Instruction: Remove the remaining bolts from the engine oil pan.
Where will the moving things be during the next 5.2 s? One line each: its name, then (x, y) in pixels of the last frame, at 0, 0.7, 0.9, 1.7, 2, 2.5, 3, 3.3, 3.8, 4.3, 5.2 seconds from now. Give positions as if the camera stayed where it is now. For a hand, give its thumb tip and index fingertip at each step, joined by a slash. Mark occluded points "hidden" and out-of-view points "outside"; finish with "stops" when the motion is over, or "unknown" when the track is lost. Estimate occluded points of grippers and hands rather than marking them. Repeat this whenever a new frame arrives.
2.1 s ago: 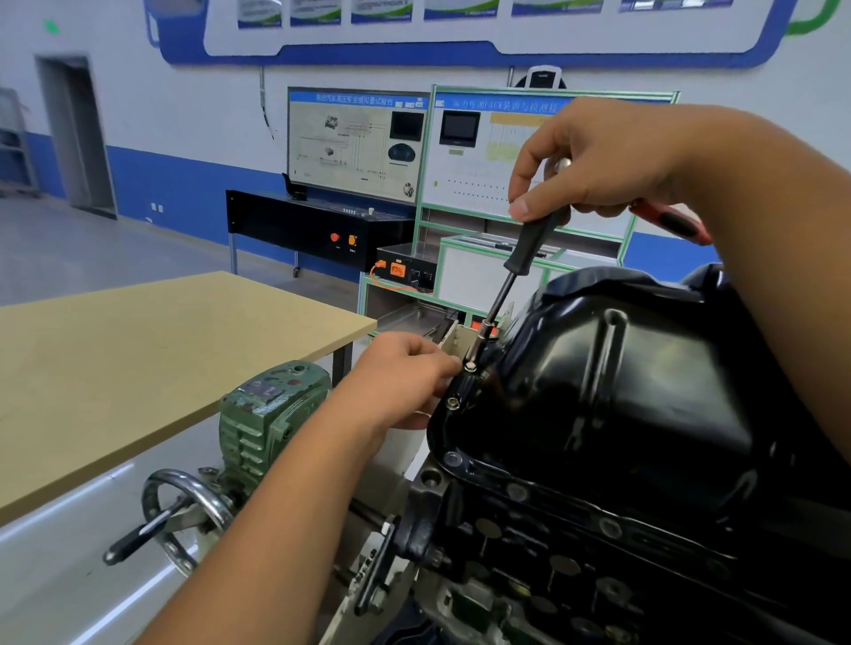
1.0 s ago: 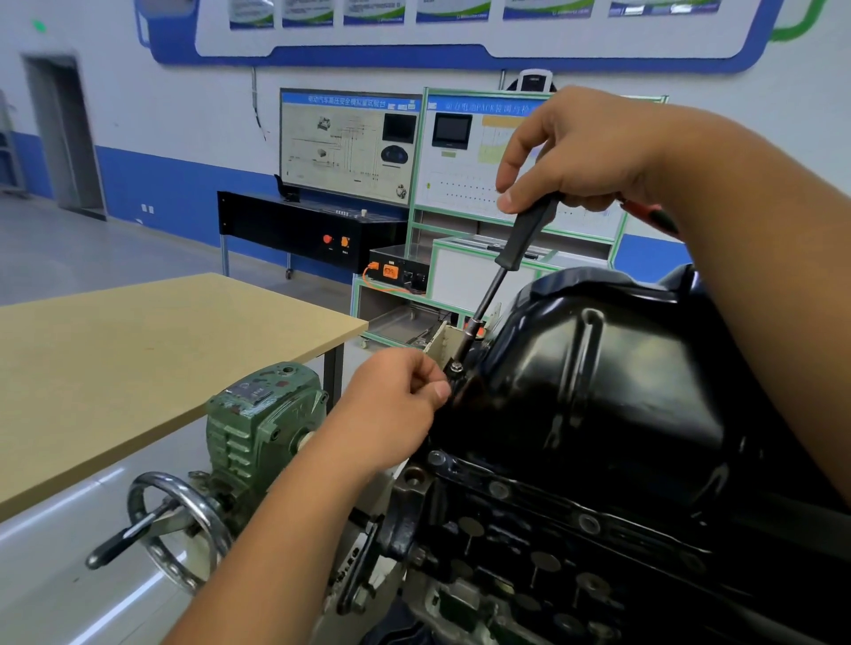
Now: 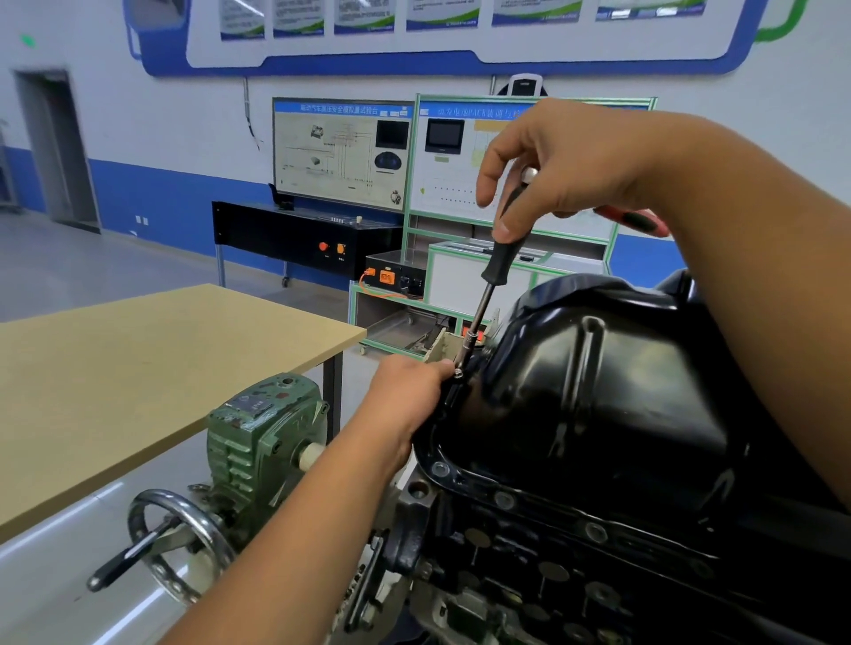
ratchet wrench with black-handled socket extension: (505, 249) (525, 238) (528, 244) (520, 248) (504, 245) (515, 245) (520, 246) (504, 253) (501, 247) (517, 241) (502, 242)
right hand: (495, 234)/(491, 208) (507, 218)/(515, 202) (507, 226)/(516, 210) (477, 209)/(498, 221) (480, 225)/(478, 204) (474, 207)/(482, 198) (477, 205)/(499, 212) (492, 241)/(488, 196) (493, 225)/(495, 196) (488, 205)/(506, 218) (493, 225)/(481, 205)

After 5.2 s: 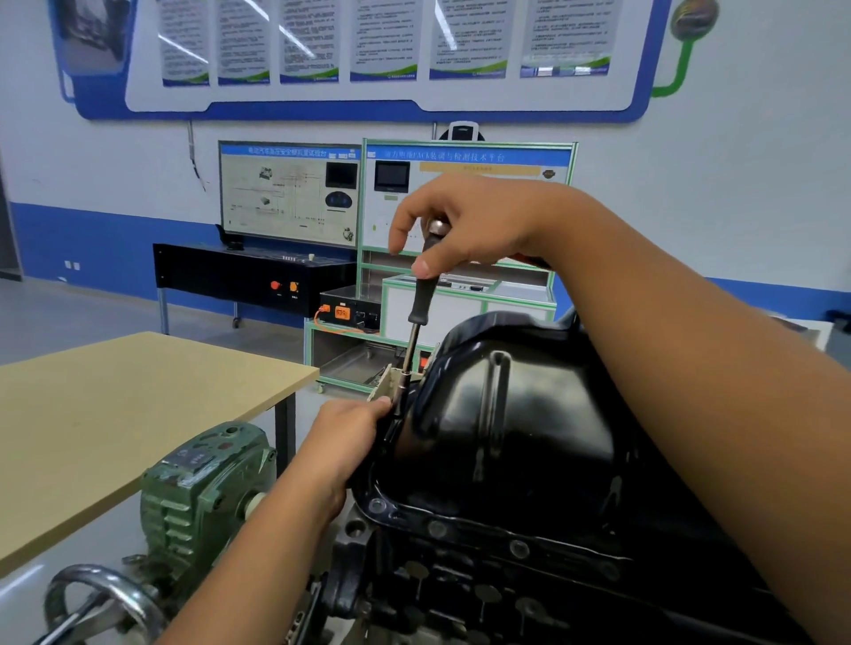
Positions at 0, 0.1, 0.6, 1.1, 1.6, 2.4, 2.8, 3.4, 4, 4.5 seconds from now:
ratchet wrench with black-handled socket extension: (425, 286) (422, 286) (439, 286) (422, 280) (421, 269) (406, 265) (416, 266) (419, 266) (410, 266) (430, 266)
left hand: (393, 403)/(405, 428) (396, 404)/(405, 428) (385, 405)/(402, 418) (426, 320)/(420, 334) (419, 334)/(421, 357) (411, 340)/(400, 375) (412, 337)/(411, 361) (416, 342)/(411, 368) (409, 338)/(400, 366) (411, 339)/(418, 354)
right hand: (415, 272)/(404, 255) (403, 270)/(401, 254) (406, 258)/(422, 261) (410, 258)/(403, 235) (458, 256)/(434, 239) (452, 255)/(442, 250) (443, 250)/(441, 249) (446, 250)/(431, 243) (424, 245)/(426, 240) (451, 255)/(433, 239)

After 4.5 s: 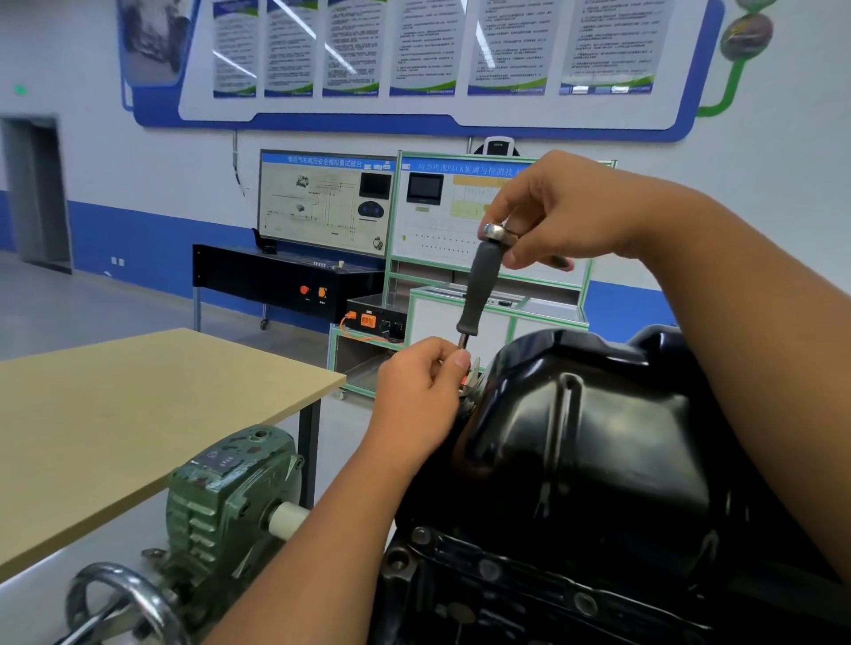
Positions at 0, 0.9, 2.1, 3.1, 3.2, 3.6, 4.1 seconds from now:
ratchet wrench with black-handled socket extension: (484, 275) (473, 274) (473, 278) (468, 274) stops
left hand: (458, 352)/(464, 369) (457, 357)/(452, 385) (464, 371)/(462, 379) (464, 365)/(464, 384) (462, 366)/(468, 392) (459, 358)/(465, 362) (453, 360)/(463, 359)
right hand: (509, 265)/(490, 247) (515, 258)/(500, 247) (501, 269)/(500, 259) (491, 256)/(501, 253) (503, 259)/(490, 248) (495, 253)/(491, 245) (503, 254)/(488, 243)

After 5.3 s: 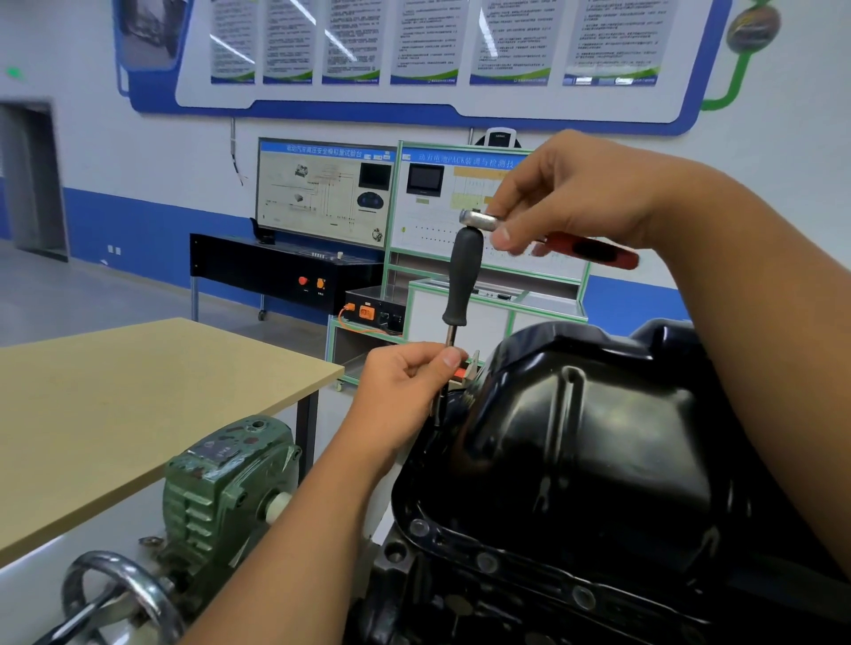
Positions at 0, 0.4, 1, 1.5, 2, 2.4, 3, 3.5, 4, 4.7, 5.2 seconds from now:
left hand: (456, 353)/(466, 358) (462, 352)/(468, 361) (450, 350)/(472, 358) (452, 347)/(458, 365) (465, 352)/(463, 369) (460, 348)/(452, 380) (460, 352)/(458, 373) (455, 349)/(456, 376) (452, 348)/(455, 368) (460, 346)/(458, 367) (455, 343)/(456, 361)
right hand: (495, 246)/(493, 236) (496, 249)/(503, 242) (506, 251)/(492, 237) (493, 243)/(499, 237) (503, 251)/(492, 221) (491, 242)/(493, 230) (500, 253)/(504, 244) (500, 244)/(499, 244) (513, 243)/(508, 242) (493, 250)/(510, 247) (511, 246)/(507, 238)

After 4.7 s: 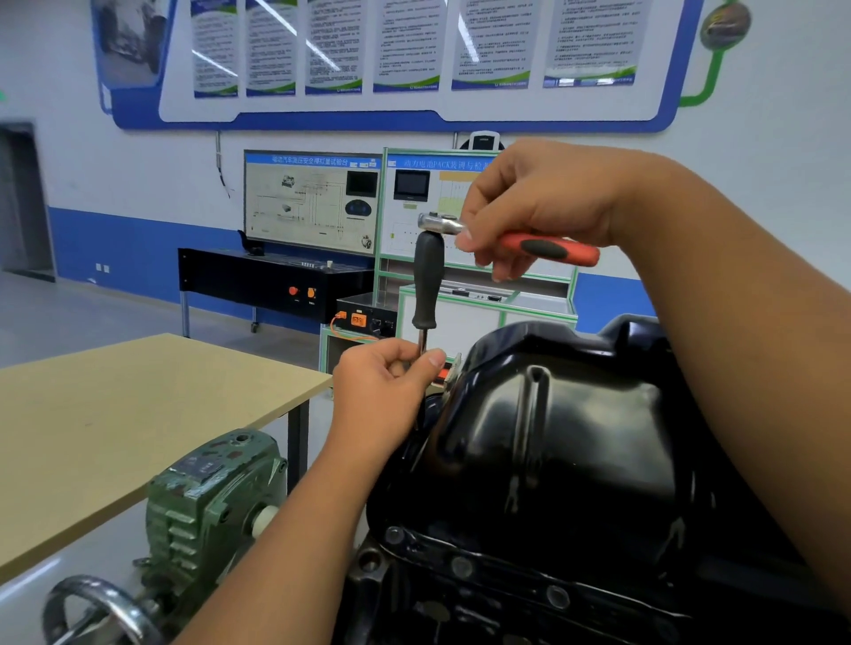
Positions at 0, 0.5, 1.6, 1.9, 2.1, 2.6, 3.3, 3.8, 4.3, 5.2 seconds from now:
ratchet wrench with black-handled socket extension: (428, 269) (430, 267) (445, 272) (445, 270) (436, 271) (430, 270) (436, 268) (433, 268) stops
left hand: (436, 350)/(433, 371) (431, 347)/(432, 365) (440, 348)/(437, 367) (437, 350)/(441, 367) (438, 348)/(430, 365) (437, 350)/(433, 362) (431, 348)/(439, 358) (432, 349)/(431, 358) (428, 351)/(426, 359) (436, 353)/(419, 386)
right hand: (460, 253)/(478, 249) (480, 248)/(475, 241) (455, 254)/(466, 249) (470, 250)/(451, 233) (455, 256)/(465, 248) (453, 248)/(471, 249) (469, 250)/(474, 246) (454, 248)/(473, 247) (449, 240)/(474, 245) (455, 238)/(465, 240)

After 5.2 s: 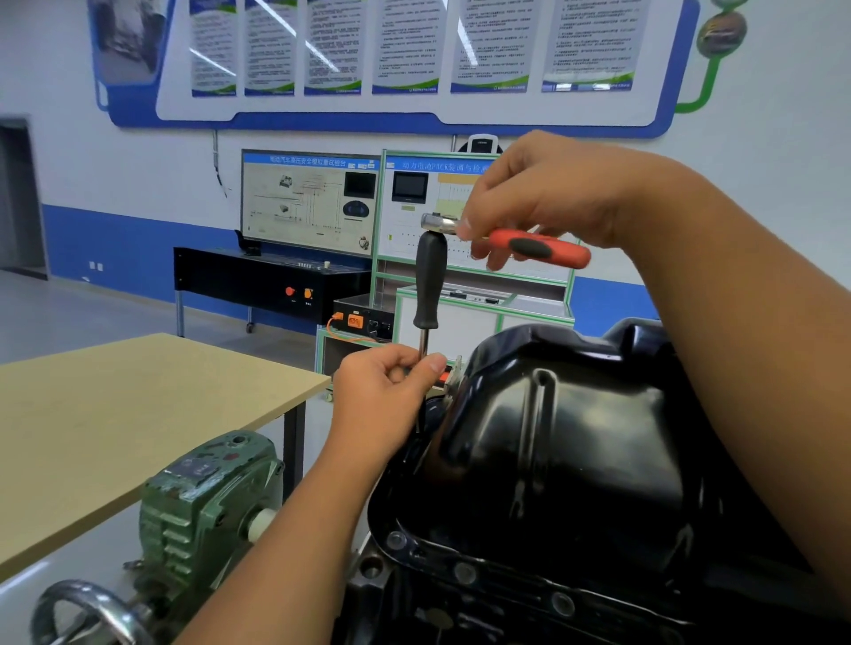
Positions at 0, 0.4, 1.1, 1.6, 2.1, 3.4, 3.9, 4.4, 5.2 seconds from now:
ratchet wrench with black-handled socket extension: (431, 269) (444, 271) (436, 270) (440, 269) (454, 274) (458, 275) (446, 273) (438, 270) (436, 270)
left hand: (438, 356)/(421, 389) (441, 357)/(429, 379) (428, 353)/(440, 366) (435, 359)/(434, 377) (445, 364)/(435, 381) (441, 364)/(437, 394) (444, 364)/(426, 387) (431, 359)/(430, 377) (435, 357)/(410, 394)
right hand: (460, 240)/(469, 242) (464, 259)/(484, 261) (481, 246)/(479, 246) (466, 249)/(477, 248) (471, 257)/(478, 250) (487, 264)/(488, 257) (460, 256)/(482, 253) (459, 251)/(483, 253) (468, 242)/(468, 239)

